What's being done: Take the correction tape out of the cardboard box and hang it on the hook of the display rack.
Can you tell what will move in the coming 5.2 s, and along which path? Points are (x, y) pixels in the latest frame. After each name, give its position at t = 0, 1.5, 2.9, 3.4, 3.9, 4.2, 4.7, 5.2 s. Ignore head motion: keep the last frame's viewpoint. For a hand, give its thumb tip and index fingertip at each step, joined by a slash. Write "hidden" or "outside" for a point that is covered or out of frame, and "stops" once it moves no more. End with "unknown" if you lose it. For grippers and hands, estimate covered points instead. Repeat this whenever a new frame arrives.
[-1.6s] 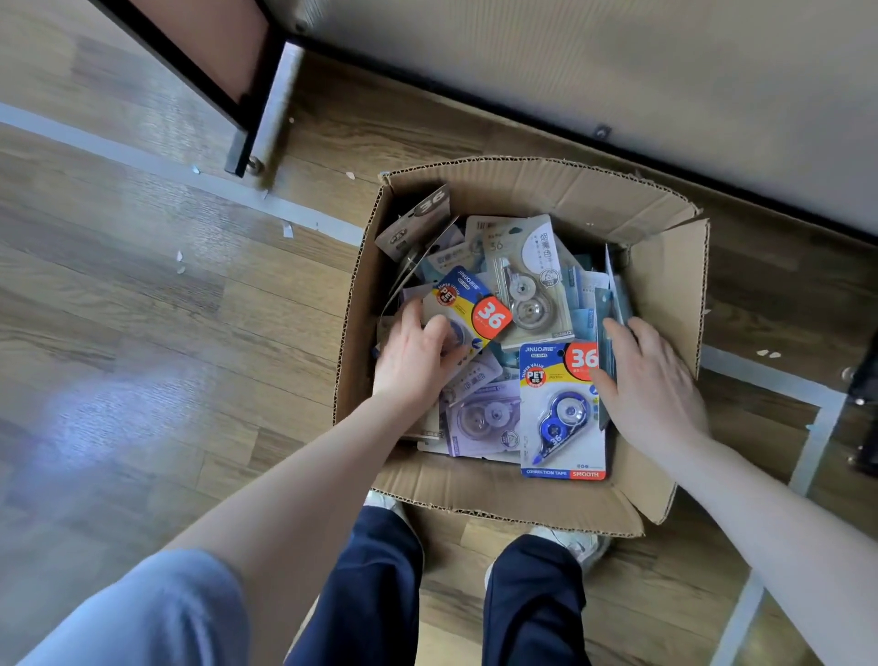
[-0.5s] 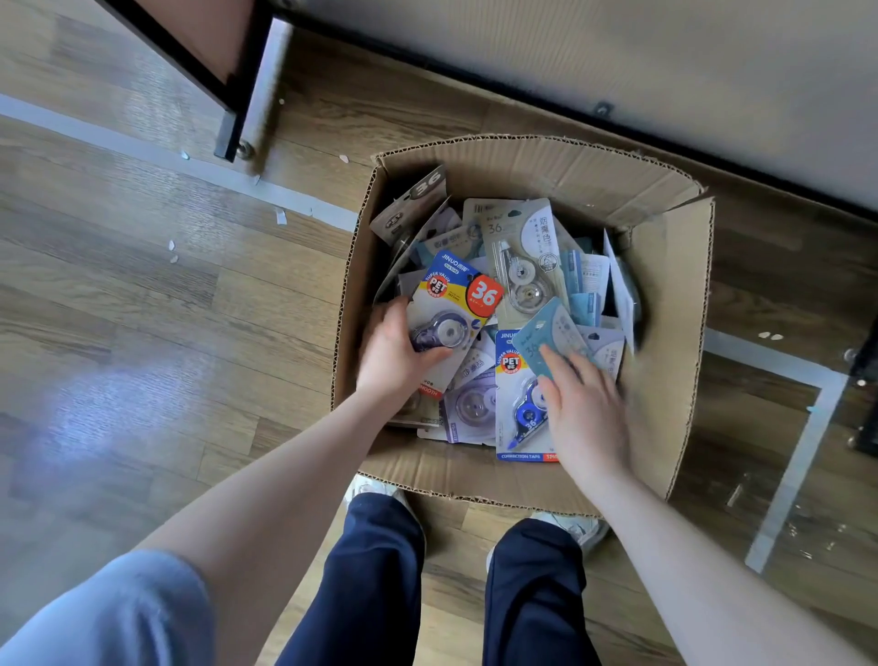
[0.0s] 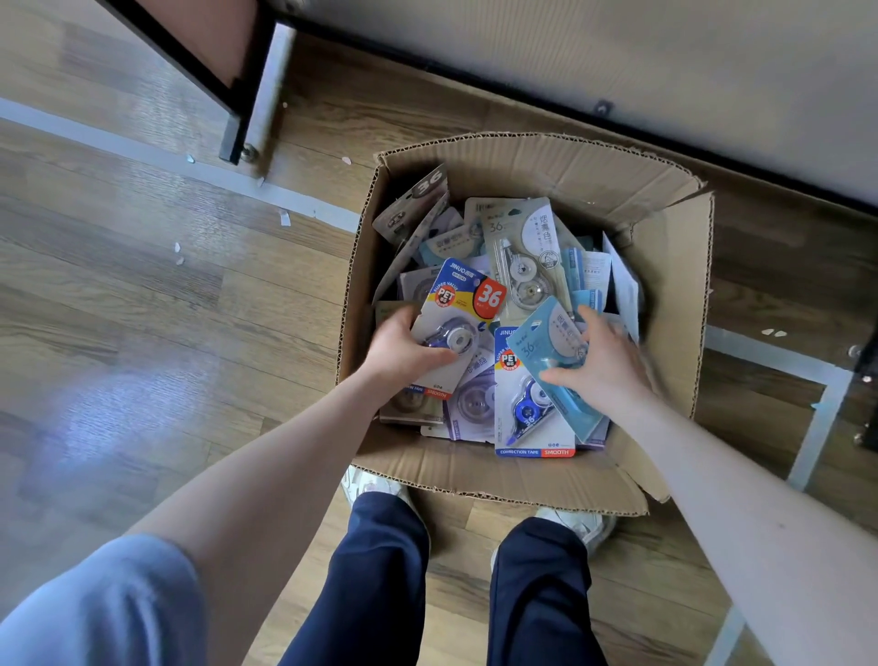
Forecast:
light blue correction tape pack: (560, 364) outside hidden hidden hidden hidden hidden hidden
left hand: (455, 356)/(435, 323) (454, 102)/outside unknown

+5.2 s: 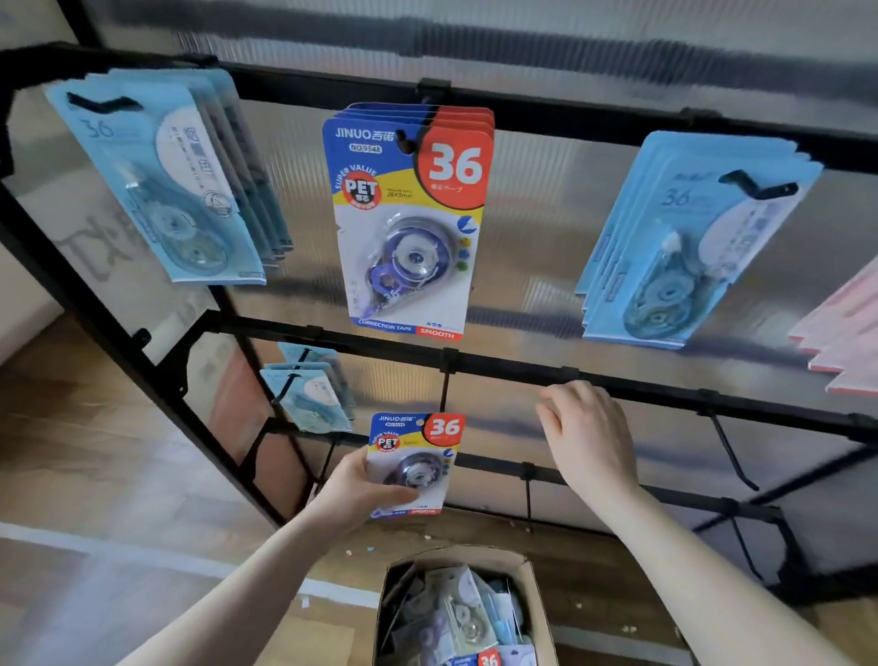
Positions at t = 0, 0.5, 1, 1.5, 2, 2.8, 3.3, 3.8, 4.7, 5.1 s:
blue and red correction tape pack: (413, 464) (432, 473) (437, 432) (440, 408) stops
blue and red correction tape pack: (480, 659) (480, 659) (480, 659) (480, 659) (480, 659) (480, 659) (480, 659) outside outside outside
left hand: (416, 500)/(409, 466) (434, 505)/(428, 477) (437, 455)/(424, 437) (436, 433)/(425, 419) (401, 429)/(381, 407) (455, 595)/(427, 553) outside/(437, 632) outside outside outside
right hand: (545, 409)/(547, 403) (553, 418)/(555, 406) (550, 420)/(553, 407) (561, 426)/(565, 410) (555, 435)/(564, 414) (584, 583)/(592, 545) (560, 657)/(563, 616) outside/(545, 640) outside/(532, 633) outside/(513, 662)

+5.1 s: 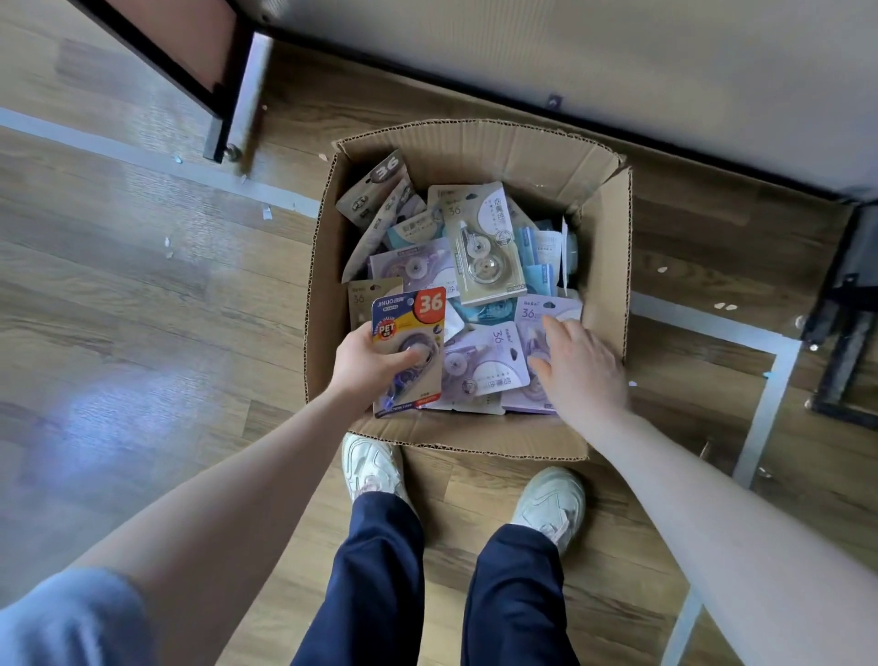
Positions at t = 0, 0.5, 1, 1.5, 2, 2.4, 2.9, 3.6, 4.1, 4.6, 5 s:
blue and red correction tape pack: (409, 350) (398, 346) (397, 347) (383, 343) (376, 301) (338, 140) hidden hidden hidden hidden hidden
purple correction tape pack: (483, 363) (483, 363) (477, 359) (501, 328) (565, 256) (704, 87) hidden hidden hidden hidden hidden
left hand: (427, 353)/(410, 330) (415, 345)/(402, 324) (412, 350)/(400, 326) (402, 348)/(387, 320) (391, 320)/(381, 282) (347, 178)/(339, 107) unknown
right hand: (531, 353)/(545, 315) (502, 379)/(523, 346) (492, 369)/(496, 361) (516, 325)/(517, 302) (571, 237)/(589, 229) (759, 24)/outside unknown

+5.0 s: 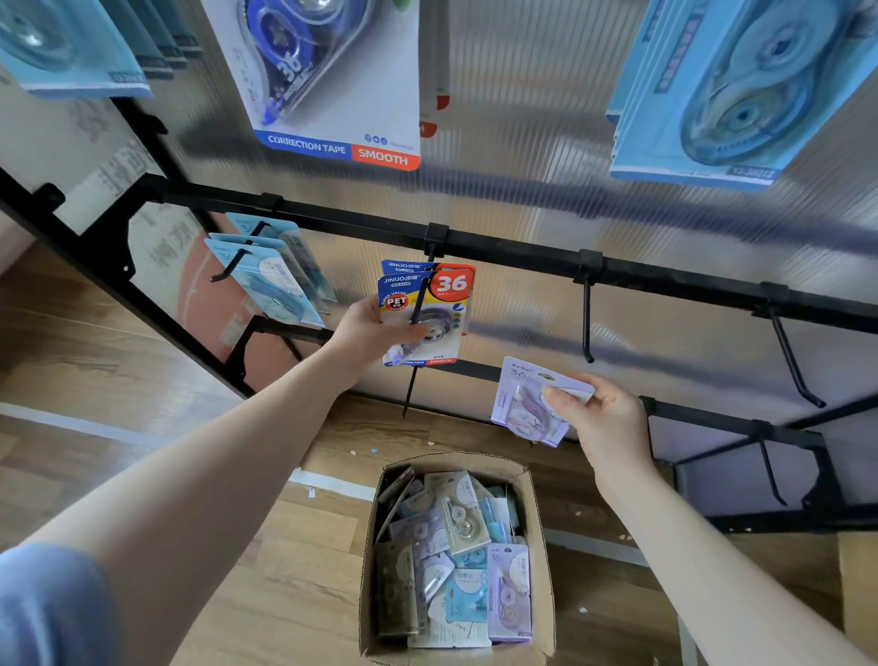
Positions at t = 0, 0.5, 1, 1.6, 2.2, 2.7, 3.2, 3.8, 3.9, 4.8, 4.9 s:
purple correction tape pack: (539, 401) (535, 403) (538, 358) outside hidden hidden hidden hidden hidden hidden hidden
left hand: (427, 326)/(412, 305) (374, 305)/(365, 284) (351, 316)/(339, 286) unknown
right hand: (549, 384)/(552, 380) (544, 388)/(546, 381) (565, 331)/(570, 326) unknown

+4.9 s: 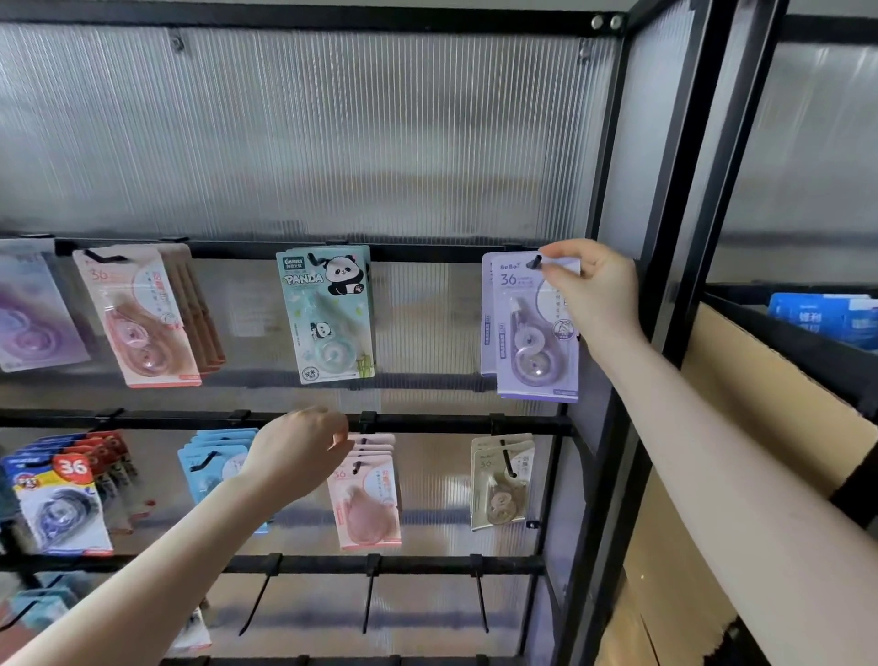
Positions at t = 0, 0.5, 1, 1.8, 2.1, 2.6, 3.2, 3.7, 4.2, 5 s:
purple correction tape pack: (538, 327) (516, 331) stops
left hand: (352, 427)/(345, 432) (331, 424)/(327, 416) (292, 471)/(286, 436) (66, 651)/(65, 621) outside/(19, 664) outside outside outside outside outside
right hand: (544, 265)/(541, 252) (550, 270)/(549, 242) (519, 363)/(537, 323) (289, 548)/(300, 517) (222, 625)/(238, 588) outside outside outside outside outside

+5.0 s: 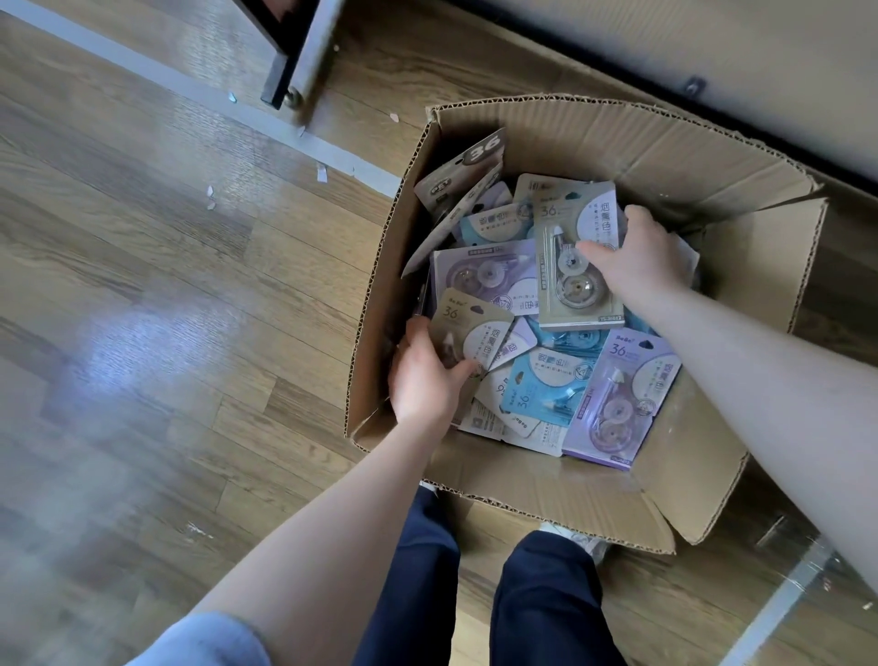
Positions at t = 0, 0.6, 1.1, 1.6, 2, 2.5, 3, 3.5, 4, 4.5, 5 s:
beige correction tape pack: (464, 346) (468, 346) (489, 277) hidden hidden hidden hidden hidden hidden hidden hidden
beige correction tape pack: (578, 255) (594, 263) (783, 186) hidden hidden hidden hidden hidden hidden hidden hidden
left hand: (477, 360)/(430, 327) (473, 376)/(458, 346) (507, 322)/(476, 280) unknown
right hand: (577, 238)/(615, 230) (572, 264)/(601, 234) (755, 163)/(805, 128) unknown

